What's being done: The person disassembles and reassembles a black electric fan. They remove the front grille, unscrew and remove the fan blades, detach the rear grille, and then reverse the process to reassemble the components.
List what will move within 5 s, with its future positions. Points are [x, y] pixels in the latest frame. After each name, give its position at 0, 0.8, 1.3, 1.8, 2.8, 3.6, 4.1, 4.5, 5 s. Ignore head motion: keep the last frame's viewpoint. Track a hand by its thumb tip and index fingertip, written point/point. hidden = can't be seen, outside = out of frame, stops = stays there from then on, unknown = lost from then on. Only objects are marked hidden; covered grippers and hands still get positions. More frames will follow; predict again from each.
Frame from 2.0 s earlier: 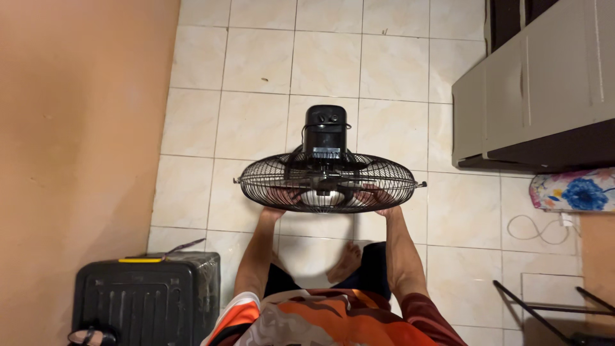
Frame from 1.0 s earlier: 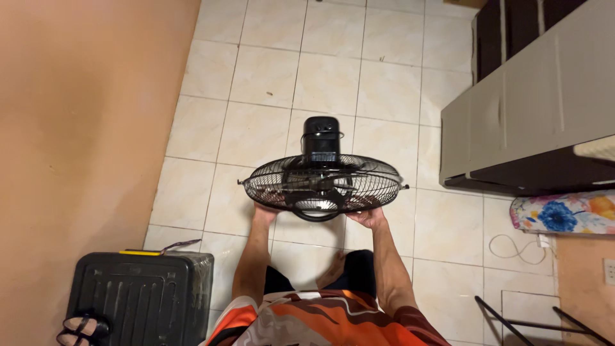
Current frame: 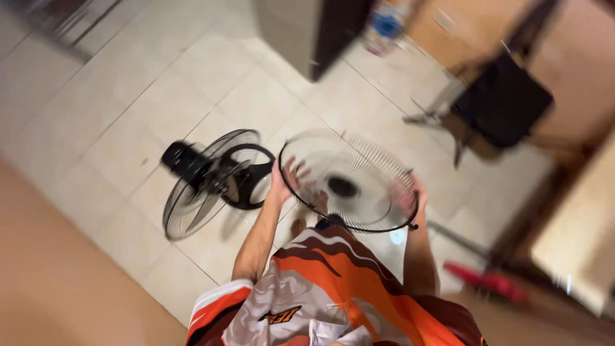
front wire fan grille with solid centre disc: [344, 185] outside outside outside outside outside hidden hidden hidden
translucent grey fan blade: [213, 180] [213, 180] [213, 180] [213, 180] [213, 180] [213, 180] [213, 180] [213, 180] [174, 253]
left hand: [276, 153]/[296, 153] [608, 101]/[609, 87] outside [540, 99]/[548, 88] [546, 105]/[550, 84] [417, 156]/[411, 150] [322, 230]/[317, 225] [229, 278]/[221, 274] [193, 241]/[184, 234]
right hand: [413, 178]/[404, 163] outside outside outside outside [480, 135]/[474, 131] [355, 186]/[349, 187] [242, 232]/[239, 234] [190, 265]/[202, 262]

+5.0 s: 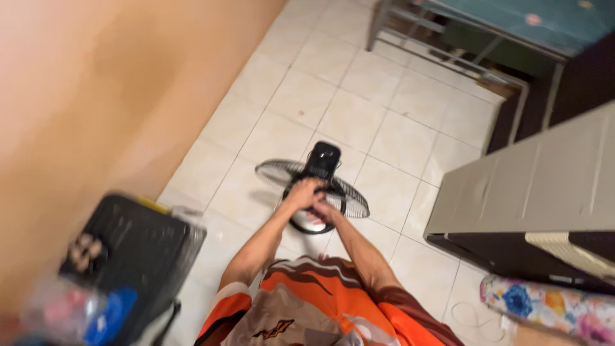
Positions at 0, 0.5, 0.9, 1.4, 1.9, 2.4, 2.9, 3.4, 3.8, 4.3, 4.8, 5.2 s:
left hand: [326, 195]/[327, 183] [327, 194]/[337, 192] [318, 188]/[328, 185] [281, 174]/[287, 180] [312, 191]/[314, 194] [315, 185]/[313, 193] [320, 184]/[318, 189] stops
right hand: [301, 199]/[303, 206] [304, 178]/[299, 182] [304, 181]/[298, 188] [306, 187]/[303, 193] [312, 189]/[319, 190] [325, 187]/[323, 186] [324, 191]/[322, 189] [324, 190]/[320, 189] [327, 190]/[319, 189] [325, 191]/[318, 190] stops

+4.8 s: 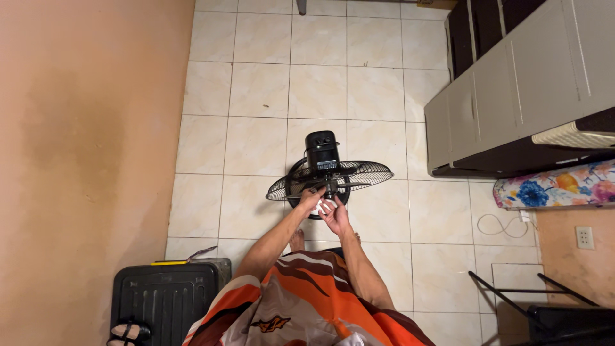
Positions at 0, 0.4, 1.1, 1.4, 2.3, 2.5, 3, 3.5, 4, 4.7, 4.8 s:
left hand: [329, 183]/[328, 189] [329, 183]/[330, 186] [328, 183]/[325, 185] [328, 182]/[326, 184] [329, 182]/[324, 184] [327, 184]/[323, 186] [327, 185]/[321, 186] [328, 182]/[322, 183] [328, 184]/[327, 185] [319, 195]/[320, 179] [320, 196]/[321, 179]
right hand: [334, 189]/[323, 189] [333, 190]/[322, 189] [334, 184]/[331, 182] [332, 179]/[322, 179] [332, 179]/[321, 180] [332, 179]/[322, 180] [332, 179]/[322, 180] [333, 178]/[323, 179] [331, 181]/[322, 179] [321, 196]/[329, 192] [322, 197]/[329, 193]

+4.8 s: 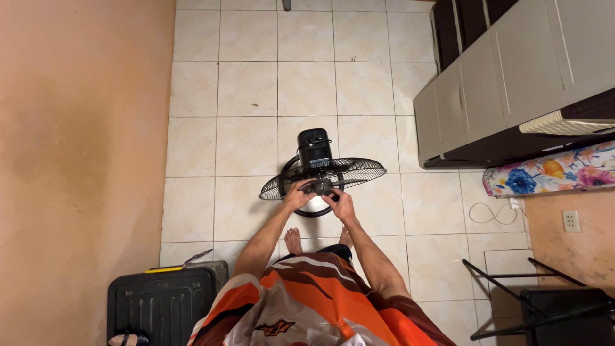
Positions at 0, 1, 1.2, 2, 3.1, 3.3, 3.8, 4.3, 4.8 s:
translucent grey fan blade: [322, 186] [428, 262] [515, 301] outside outside outside outside outside hidden
black blade cap knob: [332, 196] [419, 279] outside outside outside outside outside outside hidden
left hand: [318, 194]/[319, 177] [393, 250]/[413, 242] [481, 287]/[475, 276] outside outside outside outside [533, 259]/[540, 249] [288, 215]/[291, 203]
right hand: [321, 195]/[328, 191] [420, 267]/[419, 256] [459, 339]/[466, 326] outside outside outside outside [587, 269]/[600, 261] [339, 182]/[335, 171]

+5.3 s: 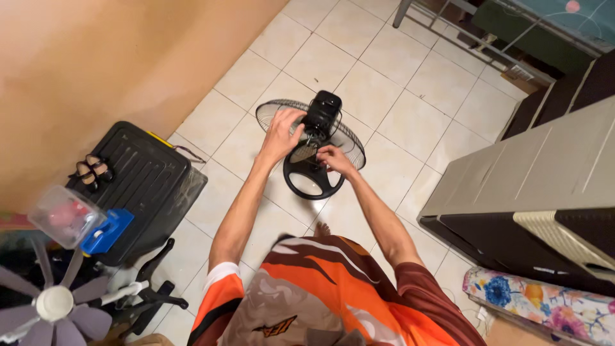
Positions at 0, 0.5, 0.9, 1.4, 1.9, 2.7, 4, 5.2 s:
rear wire fan grille with open hub ring: [311, 135] [322, 120] [322, 114] stops
black plastic grille lock nut: [316, 137] [322, 127] [321, 119] [319, 118] [317, 118] [320, 121] stops
left hand: [302, 127]/[304, 114] [316, 108]/[328, 89] [315, 103]/[332, 96] [323, 107]/[337, 100] [317, 102]/[333, 96] stops
right hand: [315, 152]/[316, 149] [317, 118]/[316, 130] [318, 110]/[310, 115] [316, 115]/[320, 123] [321, 113]/[322, 110] [329, 115]/[323, 112] [331, 121]/[333, 120] [328, 120]/[321, 118]

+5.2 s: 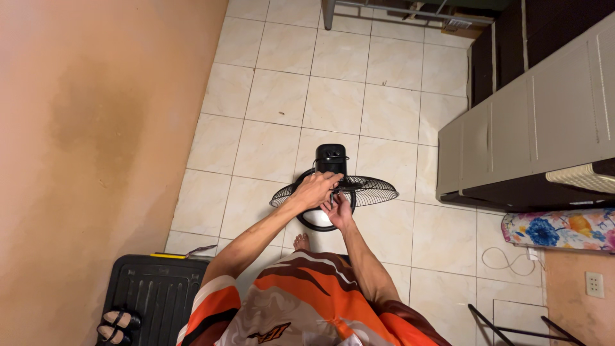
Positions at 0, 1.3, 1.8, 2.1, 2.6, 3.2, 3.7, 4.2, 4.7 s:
rear wire fan grille with open hub ring: [333, 190] [334, 191] [325, 206] [342, 218] [511, 322] outside outside outside outside
black plastic grille lock nut: [334, 195] [333, 198] [332, 219] [355, 240] outside outside outside outside outside
left hand: [329, 191]/[340, 176] [328, 191]/[340, 176] [321, 206]/[336, 191] [328, 208]/[345, 198] [448, 243]/[454, 243] outside outside outside outside
right hand: [338, 187]/[329, 186] [337, 187]/[327, 186] [334, 207]/[330, 204] [347, 232]/[351, 231] outside outside outside outside outside

